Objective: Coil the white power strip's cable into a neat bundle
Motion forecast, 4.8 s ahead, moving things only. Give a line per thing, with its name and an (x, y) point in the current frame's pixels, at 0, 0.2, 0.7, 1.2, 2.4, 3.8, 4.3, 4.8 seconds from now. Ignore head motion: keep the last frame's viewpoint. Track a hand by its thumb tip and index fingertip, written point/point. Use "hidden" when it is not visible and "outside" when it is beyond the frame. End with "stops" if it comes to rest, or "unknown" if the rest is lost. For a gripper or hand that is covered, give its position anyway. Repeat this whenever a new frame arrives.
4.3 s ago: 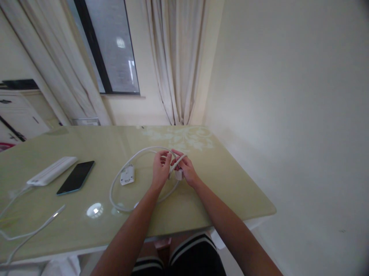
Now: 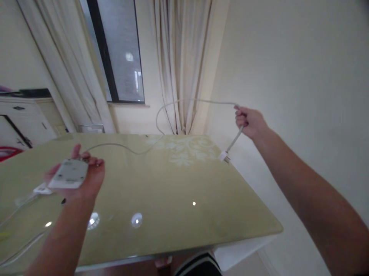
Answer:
small white power strip with cable and plug: (69, 173) (108, 188) (154, 199) (144, 208) (181, 199) (197, 163) (196, 163) (186, 166)
right hand: (238, 110)/(239, 106) (223, 136)/(229, 133) (220, 160)/(225, 162) (200, 167)/(203, 166) (188, 174)/(187, 175) (180, 165)/(174, 166) (184, 162)/(179, 175) (181, 163)/(181, 173)

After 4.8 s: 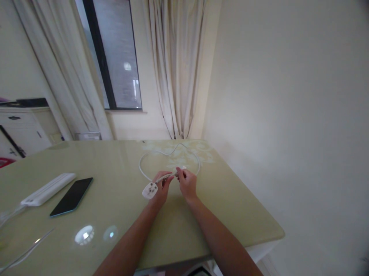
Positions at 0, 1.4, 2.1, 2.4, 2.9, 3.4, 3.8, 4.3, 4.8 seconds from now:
small white power strip with cable and plug: (183, 170) (167, 196) (179, 174) (176, 170) (185, 175) (190, 178) (187, 183) (189, 179) (188, 177)
right hand: (178, 167)/(177, 178) (167, 185)/(158, 182) (194, 162)/(190, 162) (200, 160)/(196, 160) (200, 158)/(196, 161) (171, 181)/(173, 186) (181, 169)/(186, 174) (165, 187)/(169, 189) (173, 173)/(175, 175)

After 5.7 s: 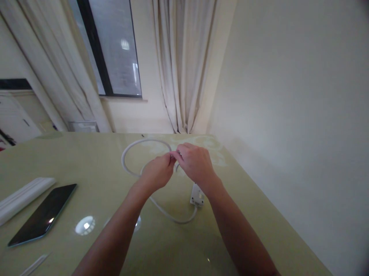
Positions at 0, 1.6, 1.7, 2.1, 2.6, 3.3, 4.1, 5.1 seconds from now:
small white power strip with cable and plug: (197, 195) (195, 210) (196, 209) (197, 204) (199, 203) (198, 204) (193, 214) (197, 222)
left hand: (176, 157)/(174, 164) (165, 153)/(157, 164) (169, 169)/(159, 176) (178, 178)/(175, 189) (134, 125)/(140, 138) (116, 124)/(120, 125) (168, 158)/(166, 163) (160, 150)/(165, 169)
right hand: (170, 150)/(179, 158) (148, 188)/(158, 184) (147, 191)/(158, 185) (187, 133)/(186, 141) (212, 124)/(205, 128) (173, 160)/(176, 164) (150, 178)/(152, 175) (182, 145)/(181, 144)

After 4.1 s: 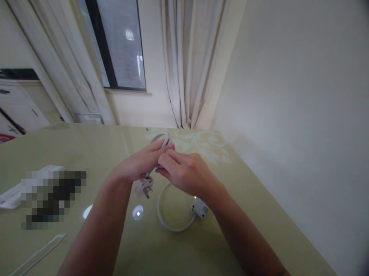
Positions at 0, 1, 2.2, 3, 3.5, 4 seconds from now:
small white power strip with cable and plug: (201, 206) (207, 213) (219, 234) (221, 232) (209, 197) (145, 157)
left hand: (177, 150)/(174, 155) (169, 141)/(174, 161) (136, 108)/(138, 131) (135, 105)/(143, 130) (86, 91)/(111, 122) (155, 127)/(144, 139)
right hand: (158, 169)/(160, 166) (193, 136)/(191, 136) (180, 136)/(178, 138) (176, 139)/(174, 133) (170, 158)/(166, 157) (153, 179)/(161, 180)

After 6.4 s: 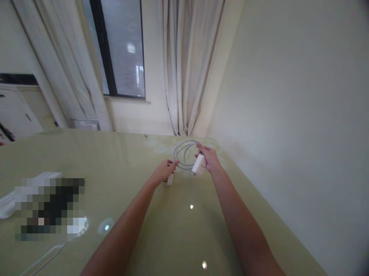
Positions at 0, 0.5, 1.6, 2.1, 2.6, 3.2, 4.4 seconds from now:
small white power strip with cable and plug: (199, 164) (215, 168) (222, 168) (223, 167) (219, 180) (210, 206) (165, 165)
left hand: (179, 161)/(174, 165) (185, 180)/(186, 171) (183, 183)/(178, 192) (183, 194)/(176, 206) (183, 191)/(175, 201) (173, 183)/(174, 180) (164, 125)/(161, 133)
right hand: (196, 143)/(201, 151) (220, 158)/(222, 159) (188, 188)/(190, 184) (205, 166)/(204, 160) unknown

